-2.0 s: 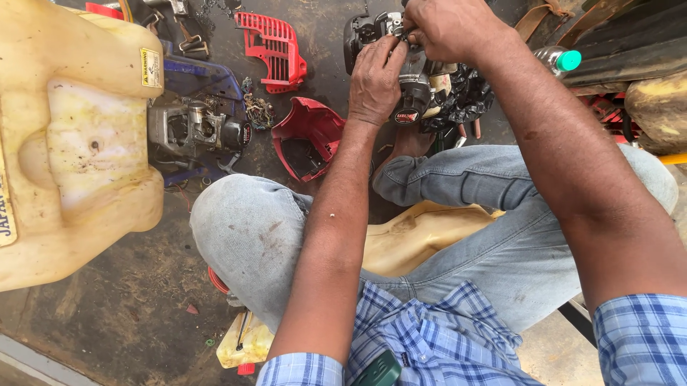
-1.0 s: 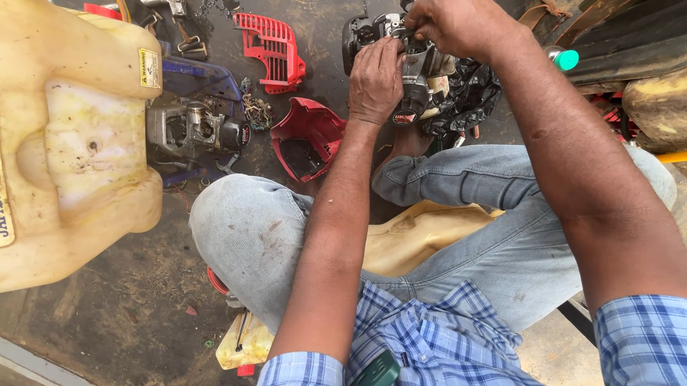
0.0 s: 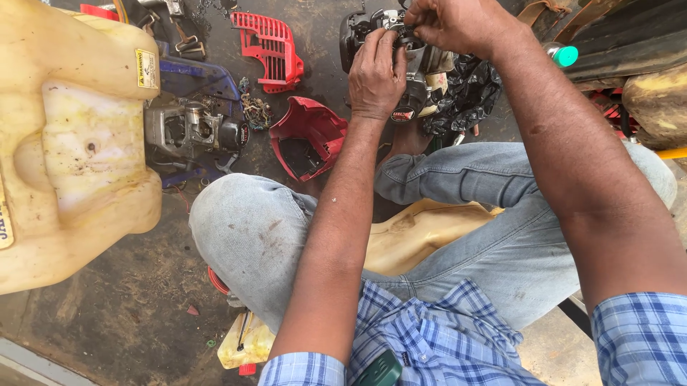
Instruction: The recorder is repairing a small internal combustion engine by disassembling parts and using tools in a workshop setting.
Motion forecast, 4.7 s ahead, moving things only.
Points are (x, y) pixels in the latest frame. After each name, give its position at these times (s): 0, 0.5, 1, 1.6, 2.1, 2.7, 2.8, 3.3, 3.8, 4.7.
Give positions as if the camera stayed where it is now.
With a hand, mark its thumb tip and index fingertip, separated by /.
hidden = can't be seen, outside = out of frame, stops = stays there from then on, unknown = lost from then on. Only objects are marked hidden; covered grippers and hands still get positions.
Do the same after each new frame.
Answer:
small engine with black recoil starter and yellow fuel tank: (406, 64) (408, 67) (409, 67) (410, 68) (408, 69) (409, 72) stops
left hand: (401, 50)/(392, 32) (397, 46)/(394, 30) (401, 48)/(401, 29) (405, 47)/(403, 30) (407, 51)/(406, 30) (400, 54)/(406, 34) (403, 52)/(406, 34) (407, 55)/(411, 36) (410, 55)/(410, 36) (413, 58)/(422, 33)
right hand: (419, 33)/(411, 20) (416, 36)/(409, 22) (416, 39)/(409, 28) (417, 53)/(426, 41) (422, 48)/(426, 33) (422, 48)/(425, 38) (422, 50)/(426, 37) (422, 53)/(422, 35) (424, 56)/(421, 36) (425, 56)/(434, 49)

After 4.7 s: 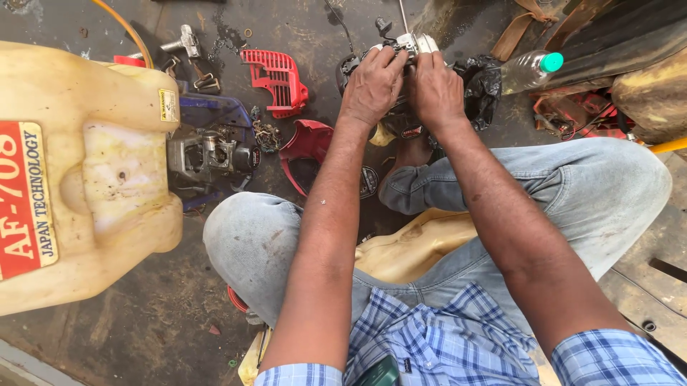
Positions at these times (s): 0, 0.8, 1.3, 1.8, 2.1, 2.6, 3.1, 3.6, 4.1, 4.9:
small engine with black recoil starter and yellow fuel tank: (403, 86) (401, 84) (402, 87) (402, 84) (394, 66) (382, 53) (382, 53) (384, 56) (386, 65) (399, 87)
left hand: (399, 73)/(404, 51) (396, 74)/(395, 59) (393, 72)/(392, 60) (388, 64)/(388, 56) (375, 29)/(373, 24) (357, 16)/(359, 6) (366, 20)/outside (376, 28)/(366, 12) (381, 42)/(369, 30) (391, 85)/(381, 80)
right hand: (411, 71)/(419, 64) (409, 71)/(408, 58) (416, 65)/(409, 57) (410, 60)/(412, 50) (391, 61)/(423, 15) (370, 88)/(411, 24) (369, 85)/(411, 25) (408, 29)/(415, 13) (394, 38)/(399, 22) (406, 74)/(407, 68)

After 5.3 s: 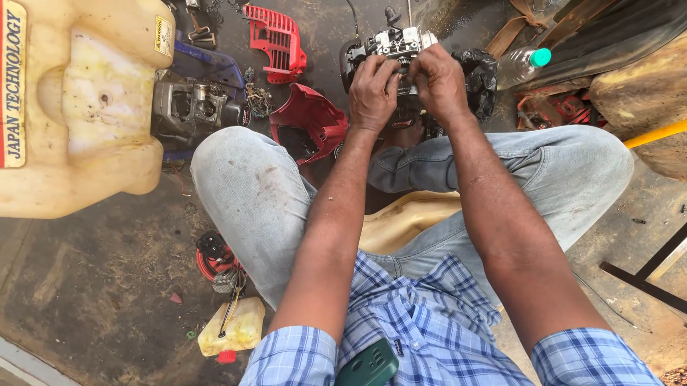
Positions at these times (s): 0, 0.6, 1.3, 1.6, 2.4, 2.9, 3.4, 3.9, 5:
small engine with black recoil starter and yellow fuel tank: (405, 75) (401, 75) (402, 76) (401, 78) (400, 73) (405, 74) (406, 72) (407, 74) (398, 48)
left hand: (398, 76)/(396, 63) (394, 81)/(395, 69) (395, 81)/(395, 66) (395, 79)/(395, 70) (396, 76)/(396, 67) (397, 72)/(396, 62) (399, 67)/(396, 57) (399, 69)/(399, 53) (385, 3)/outside
right hand: (416, 71)/(416, 70) (410, 67)/(409, 53) (412, 69)/(412, 57) (413, 70)/(410, 56) (416, 60)/(410, 49) (415, 71)/(413, 50) (414, 68)/(412, 51) (413, 66)/(412, 51) (401, 3)/outside

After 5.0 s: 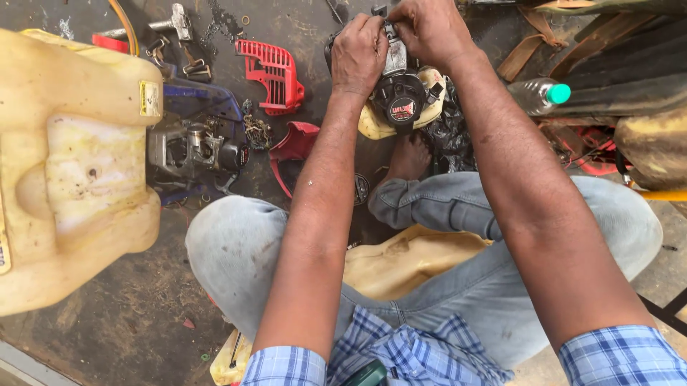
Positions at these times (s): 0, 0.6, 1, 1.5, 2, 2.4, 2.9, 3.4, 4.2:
right hand: (401, 29)/(393, 20) (390, 22)/(387, 13) (393, 21)/(386, 14) (397, 26)/(391, 13) (403, 25)/(398, 16) (406, 19)/(399, 13) (402, 23)/(397, 18) (404, 40)/(405, 20) (408, 35)/(407, 27)

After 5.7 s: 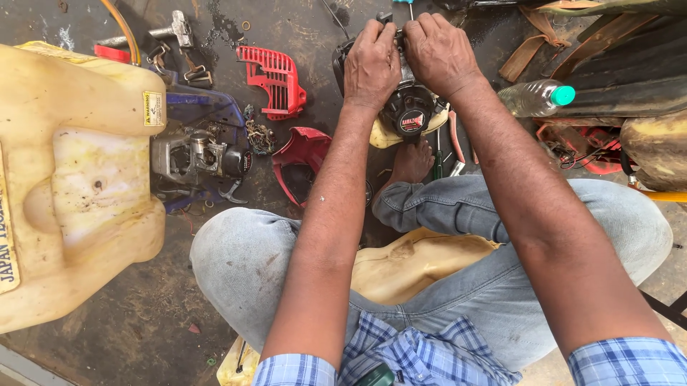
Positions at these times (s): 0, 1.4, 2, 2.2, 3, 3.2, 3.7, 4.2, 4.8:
small engine with black recoil starter and yellow fuel tank: (406, 86) (402, 85) (399, 89) (399, 89) (403, 104) (403, 107) (404, 105) (403, 96) (402, 83)
red-handled pliers: (456, 135) (456, 135) (456, 135) (456, 135) (456, 135) (456, 135) (456, 135) (451, 104) (457, 115)
left hand: (392, 43)/(392, 28) (386, 47)/(388, 28) (387, 49)/(388, 38) (389, 52)/(389, 43) (393, 80)/(394, 71) (394, 85)/(397, 73) (393, 101)/(391, 95) (402, 94)/(387, 81) (394, 50)/(386, 41)
right hand: (409, 42)/(413, 35) (410, 42)/(407, 32) (406, 44)/(407, 35) (406, 49)/(407, 40) (419, 71)/(416, 66) (419, 73)/(418, 69) (466, 42)/(468, 47) (457, 136)/(451, 137) (450, 155)/(453, 157)

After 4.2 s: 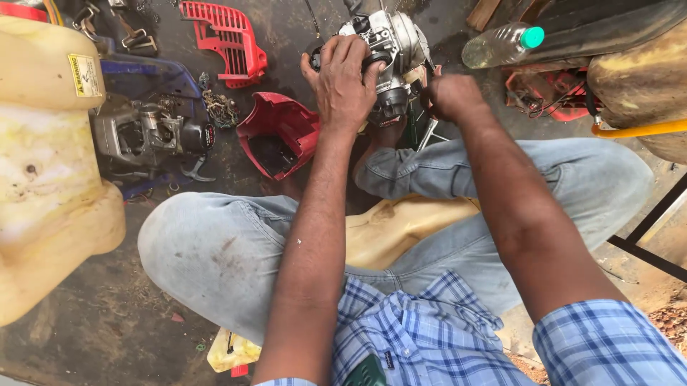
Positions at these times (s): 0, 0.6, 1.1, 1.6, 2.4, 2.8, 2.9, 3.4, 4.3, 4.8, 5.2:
small engine with black recoil starter and yellow fuel tank: (384, 66) (381, 52) (383, 48) (380, 47) (372, 47) (369, 47) (369, 48) (370, 48) (370, 53) (368, 53) (374, 55)
red-handled pliers: (432, 73) (438, 87) (445, 84) stops
thin metal hex key: hidden hidden hidden (416, 44) (370, 14) (367, 16) (368, 17) (370, 19) (364, 26) (365, 26) (372, 26)
left hand: (382, 64)/(366, 50) (371, 15)/(361, 6) (353, 1)/outside (357, 3)/(343, 3) (357, 2)/(345, 3) (360, 2)/(347, 4) (359, 1)/(347, 4) (360, 1)/(348, 9) (360, 5)/(346, 8) stops
right hand: (438, 107)/(431, 108) (431, 127)/(434, 129) (437, 111)/(438, 108) (425, 37)/(423, 27) (382, 15)/(383, 17) (376, 17)/(385, 22) (376, 18)/(385, 22) (376, 19)/(384, 22) (373, 16)/(378, 18) (376, 23)/(380, 21) (381, 20)/(380, 35)

